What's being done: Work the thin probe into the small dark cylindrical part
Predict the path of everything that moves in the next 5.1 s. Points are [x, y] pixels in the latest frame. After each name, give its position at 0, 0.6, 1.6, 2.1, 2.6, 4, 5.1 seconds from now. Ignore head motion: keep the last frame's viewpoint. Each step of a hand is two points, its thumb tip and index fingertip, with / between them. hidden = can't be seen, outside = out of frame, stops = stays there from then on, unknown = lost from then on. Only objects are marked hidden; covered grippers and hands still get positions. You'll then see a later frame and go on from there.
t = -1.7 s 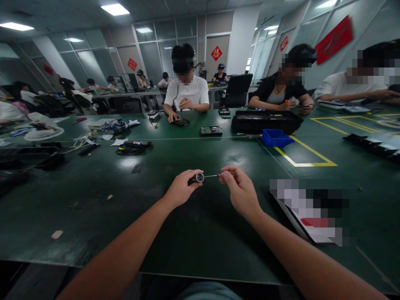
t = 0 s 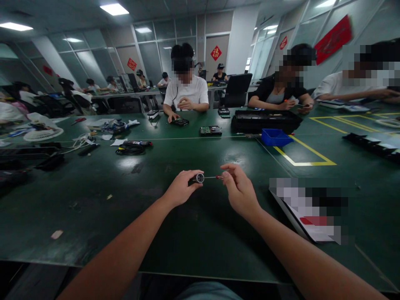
right hand: [224, 172]/[219, 170] [234, 164]/[227, 168] [222, 172]/[217, 174] [224, 169]/[220, 170] [231, 164]/[226, 169] [225, 172]/[218, 170] [229, 167]/[224, 169]

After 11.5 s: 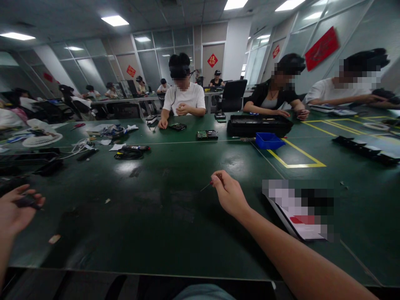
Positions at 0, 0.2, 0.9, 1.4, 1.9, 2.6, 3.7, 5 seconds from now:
small dark cylindrical part with silver rim: [26, 202] [64, 186] [183, 176] [194, 187] [194, 182] stops
left hand: [37, 193]/[40, 187] [70, 183]/[71, 173] [185, 178]/[192, 169] [195, 191]/[203, 183] [197, 187]/[201, 177] stops
right hand: [213, 176]/[211, 180] [213, 177]/[211, 181] [214, 176]/[211, 180] [210, 179]/[211, 185] [219, 172]/[216, 172] [213, 177]/[214, 180] [221, 170]/[216, 172] [221, 169]/[218, 172]

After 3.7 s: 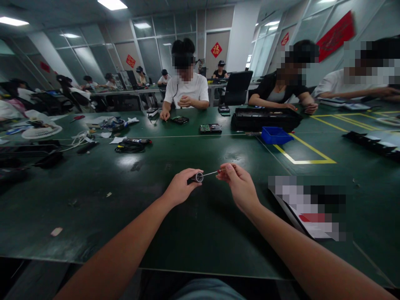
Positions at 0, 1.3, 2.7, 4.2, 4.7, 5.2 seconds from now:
right hand: [227, 164]/[221, 167] [227, 164]/[223, 166] [221, 171]/[214, 170] [223, 167]/[220, 171] [223, 170]/[220, 173] [220, 171]/[218, 174]

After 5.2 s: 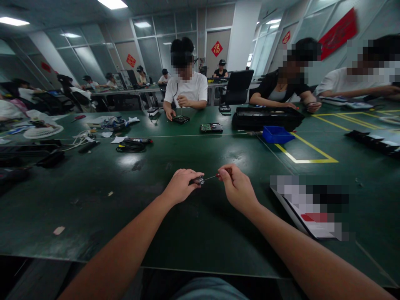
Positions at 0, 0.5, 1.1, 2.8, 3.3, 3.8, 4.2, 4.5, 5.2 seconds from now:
small dark cylindrical part with silver rim: [198, 181] [186, 166] [198, 184] hidden hidden hidden [145, 164] [179, 167] [199, 180]
left hand: [199, 185]/[204, 175] [191, 168]/[191, 160] [204, 188]/[201, 183] unknown

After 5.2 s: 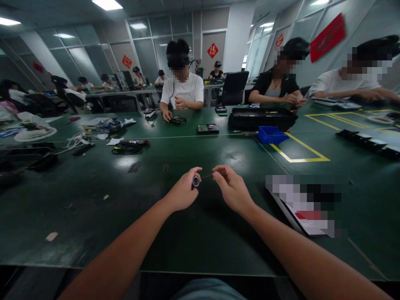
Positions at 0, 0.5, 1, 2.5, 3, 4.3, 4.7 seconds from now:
right hand: [215, 172]/[212, 173] [223, 167]/[219, 167] [222, 167]/[219, 167] [215, 174]/[214, 174] [218, 171]/[213, 166] [228, 163]/[223, 167] [217, 167]/[223, 177]

